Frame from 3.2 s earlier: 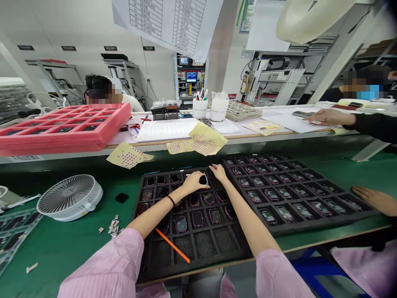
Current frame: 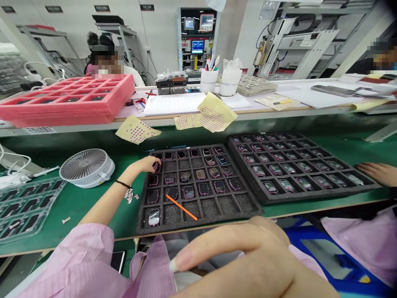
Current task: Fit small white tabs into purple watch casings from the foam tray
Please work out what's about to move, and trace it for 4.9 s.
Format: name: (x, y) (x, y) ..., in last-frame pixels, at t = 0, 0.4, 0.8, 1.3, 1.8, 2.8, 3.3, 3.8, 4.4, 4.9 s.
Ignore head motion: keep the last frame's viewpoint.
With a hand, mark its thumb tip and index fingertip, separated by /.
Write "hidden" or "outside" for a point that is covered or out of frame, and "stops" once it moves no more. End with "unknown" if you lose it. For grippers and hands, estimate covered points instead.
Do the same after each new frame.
stack of purple watch casings: (156, 166) (155, 165) (164, 171) (164, 180) (172, 177) (170, 180) (170, 182) (164, 194) (170, 182) (171, 180)
left hand: (152, 170)/(161, 165) (157, 171)/(159, 161) (167, 175)/(168, 160) (161, 185)/(161, 176) (137, 201)/(136, 201) (161, 189)/(164, 189) (162, 194)/(164, 193) (163, 199)/(158, 194) (130, 191)/(130, 192) (148, 185)/(152, 184)

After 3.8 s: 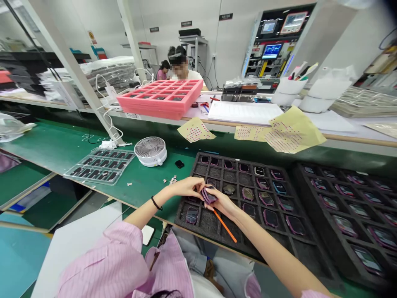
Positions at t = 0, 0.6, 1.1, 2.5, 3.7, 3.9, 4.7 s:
stack of purple watch casings: (208, 195) (216, 186) (217, 184) (215, 189) (219, 186) (219, 189) (214, 189)
left hand: (206, 200)/(202, 192) (175, 179)/(175, 180) (196, 181)/(199, 181) (174, 179)/(176, 178) (214, 189)/(216, 189) (216, 189)/(217, 192) (196, 176)/(193, 173)
right hand: (206, 188)/(202, 186) (218, 179)/(210, 175) (220, 178)/(210, 174) (215, 182)/(206, 178) (217, 179)/(212, 181) (217, 180)/(213, 186) (215, 182)/(206, 179)

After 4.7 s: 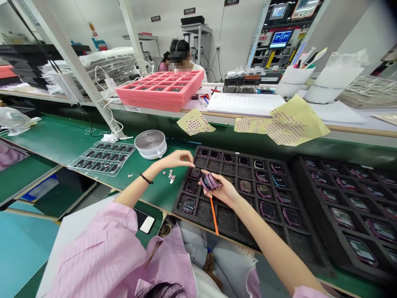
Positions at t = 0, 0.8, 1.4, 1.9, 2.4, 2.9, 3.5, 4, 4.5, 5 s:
stack of purple watch casings: (211, 180) (214, 179) (213, 184) (212, 188) (213, 191) (213, 190) (231, 177) (243, 167) (243, 173) (266, 165)
left hand: (194, 167)/(190, 165) (175, 171)/(176, 173) (209, 179)/(212, 181) (213, 183)/(214, 185) (213, 185)/(208, 181) (213, 185)/(214, 179) (239, 173)/(254, 164) (247, 178)/(250, 163) (248, 185)/(254, 170) (241, 158)/(239, 157)
right hand: (212, 173)/(203, 171) (215, 171)/(205, 170) (211, 172)/(205, 180) (211, 176)/(205, 187) (209, 179)/(200, 187) (211, 179)/(201, 188) (239, 167)/(246, 154) (244, 168)/(241, 161) (241, 174)/(240, 171) (265, 160)/(266, 158)

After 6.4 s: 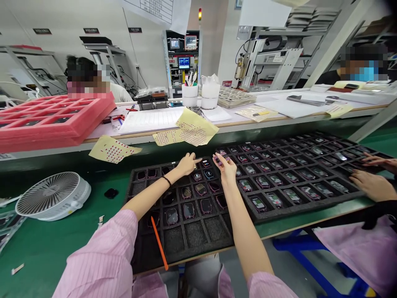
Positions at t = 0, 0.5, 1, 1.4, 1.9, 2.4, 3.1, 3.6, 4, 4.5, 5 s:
stack of purple watch casings: (221, 160) (220, 160) (220, 160) (219, 161) (219, 161) (219, 161) (216, 162) (195, 172) (169, 182) (166, 181) hidden
left hand: (194, 164)/(202, 160) (185, 167)/(194, 164) (188, 173)/(198, 169) (190, 178)/(200, 176) (198, 174)/(206, 170) (202, 176)/(211, 175) (203, 179)/(211, 177) (145, 182)/(153, 174) (149, 188)/(152, 174) (168, 188)/(171, 174) (157, 191)/(161, 178)
right hand: (217, 155)/(220, 155) (217, 155)/(220, 155) (217, 155)/(220, 156) (217, 156)/(220, 157) (216, 156)/(220, 156) (215, 156)/(219, 156) (212, 158)/(215, 157) (190, 169)/(192, 166) (164, 184)/(166, 178) (170, 175)/(171, 176) (176, 175)/(175, 171)

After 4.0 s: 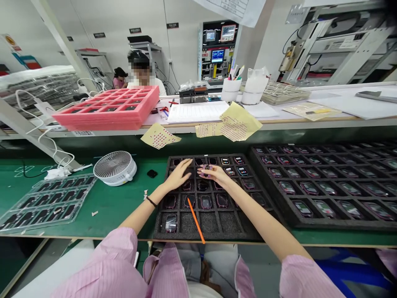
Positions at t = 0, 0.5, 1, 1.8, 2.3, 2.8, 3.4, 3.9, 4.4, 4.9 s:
stack of purple watch casings: hidden hidden hidden (170, 185) (177, 182) (189, 182) (206, 180) (205, 183) (221, 182) (214, 174)
left hand: (185, 172)/(189, 161) (203, 176)/(206, 163) (191, 177)/(195, 166) (167, 190)/(174, 185) (180, 188)/(182, 178) (191, 187)/(196, 181) (204, 186)/(211, 182) (202, 190)/(210, 184) (218, 188)/(225, 182) (215, 183)/(217, 171)
right hand: (202, 171)/(202, 166) (206, 164)/(206, 166) (209, 166)/(207, 162) (187, 194)/(181, 182) (197, 180)/(192, 168) (215, 165)/(211, 159) (227, 157)/(222, 156) (231, 156)/(226, 156) (233, 157)/(228, 156) (217, 164)/(214, 164)

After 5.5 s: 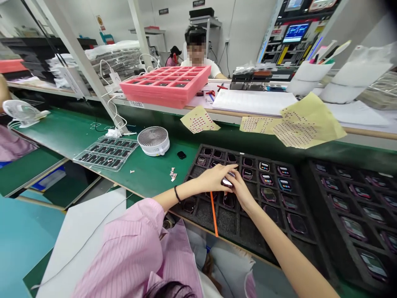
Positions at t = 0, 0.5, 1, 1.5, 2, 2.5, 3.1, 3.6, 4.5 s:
stack of purple watch casings: (228, 180) (230, 178) (232, 177) (233, 178) (234, 178) (229, 184) (229, 182) (229, 181) (281, 181)
left hand: (227, 186)/(235, 170) (174, 176)/(176, 177) (194, 168)/(195, 168) (223, 181)/(225, 184) (224, 182)/(226, 184) (223, 189)/(218, 183) (177, 174)/(176, 173) (177, 175)/(177, 175) (276, 170)/(278, 169)
right hand: (226, 174)/(225, 169) (233, 172)/(225, 168) (235, 171)/(226, 167) (235, 171)/(224, 166) (235, 172)/(223, 166) (229, 178)/(218, 171) (230, 175)/(220, 169) (231, 174)/(221, 168) (282, 184)/(294, 169)

